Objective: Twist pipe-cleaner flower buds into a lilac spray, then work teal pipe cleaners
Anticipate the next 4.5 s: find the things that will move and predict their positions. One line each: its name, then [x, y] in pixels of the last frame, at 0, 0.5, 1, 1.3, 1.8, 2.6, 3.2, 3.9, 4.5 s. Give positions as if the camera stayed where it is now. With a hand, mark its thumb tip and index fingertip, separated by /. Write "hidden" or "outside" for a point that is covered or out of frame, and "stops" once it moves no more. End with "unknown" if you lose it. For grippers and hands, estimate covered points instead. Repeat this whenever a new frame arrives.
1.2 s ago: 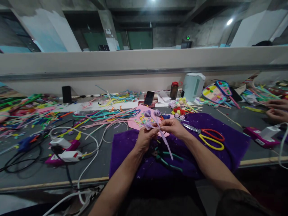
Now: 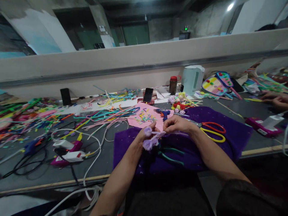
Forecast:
lilac pipe-cleaner flower spray: [154, 137] [158, 145] [160, 137] [156, 135] [156, 133] [156, 134] [156, 131] [154, 131] [155, 136]
left hand: [158, 123]/[159, 135] [165, 137]/[162, 141] [161, 130]/[159, 132] [158, 126]/[155, 127] [157, 125]/[157, 128] [156, 127]/[158, 128] [157, 126]/[157, 127] [155, 123]/[157, 125] [156, 125]/[157, 128]
right hand: [167, 133]/[166, 133] [168, 138]/[166, 138] [167, 121]/[165, 114] [159, 129]/[161, 130] [158, 128]/[162, 131] [156, 125]/[154, 121] [158, 125]/[156, 125] [159, 120]/[159, 122] [159, 123]/[159, 125]

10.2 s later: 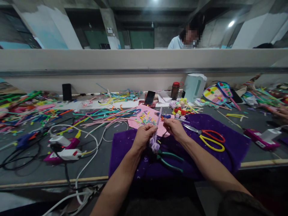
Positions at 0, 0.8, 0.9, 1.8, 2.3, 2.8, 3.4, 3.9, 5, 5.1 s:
left hand: [158, 128]/[156, 130] [157, 128]/[156, 130] [157, 128]/[156, 130] [158, 128]/[157, 131] [159, 129]/[158, 132] [159, 128]/[161, 133] [158, 130]/[158, 131] [159, 132]/[160, 134] stops
right hand: [165, 120]/[165, 126] [162, 124]/[161, 126] [161, 124]/[161, 125] [160, 128]/[160, 128] [160, 127]/[159, 126] [161, 128]/[163, 129] [160, 127]/[161, 128] [161, 130]/[162, 130] stops

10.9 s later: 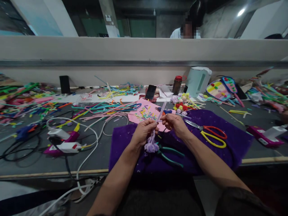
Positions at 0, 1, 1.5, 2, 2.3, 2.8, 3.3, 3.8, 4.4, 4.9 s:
lilac pipe-cleaner flower spray: [153, 137] [157, 140] [153, 139] [154, 140] [155, 141] [156, 142] [152, 141] [151, 141] [154, 140] [149, 141]
left hand: [158, 124]/[158, 124] [162, 127]/[161, 129] [159, 124]/[157, 128] [159, 125]/[159, 127] [158, 126]/[159, 130] [160, 127]/[161, 130] [159, 125]/[159, 128] [157, 124]/[156, 127] [160, 125]/[161, 128] [157, 125]/[157, 127]
right hand: [166, 117]/[162, 120] [162, 123]/[163, 124] [160, 123]/[160, 123] [161, 123]/[160, 124] [159, 125]/[160, 126] [161, 123]/[162, 126] [161, 123]/[161, 126] [161, 126]/[158, 123] [161, 124]/[167, 129] [160, 126]/[159, 122]

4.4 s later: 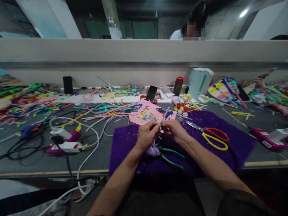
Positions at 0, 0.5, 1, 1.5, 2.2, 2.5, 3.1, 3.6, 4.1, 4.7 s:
lilac pipe-cleaner flower spray: [154, 141] [150, 142] [151, 142] [156, 142] [154, 142] [152, 143] [156, 144] [156, 146] [155, 144] [157, 148]
left hand: [160, 126]/[161, 129] [157, 125]/[158, 128] [158, 124]/[157, 128] [159, 124]/[161, 128] [161, 127]/[162, 128] [162, 128]/[162, 131] [162, 130]/[161, 132] [165, 131]/[165, 134] [162, 130]/[163, 132] [165, 132]/[162, 132]
right hand: [162, 125]/[167, 129] [161, 127]/[160, 123] [161, 127]/[160, 125] [164, 123]/[165, 124] [163, 125]/[165, 125] stops

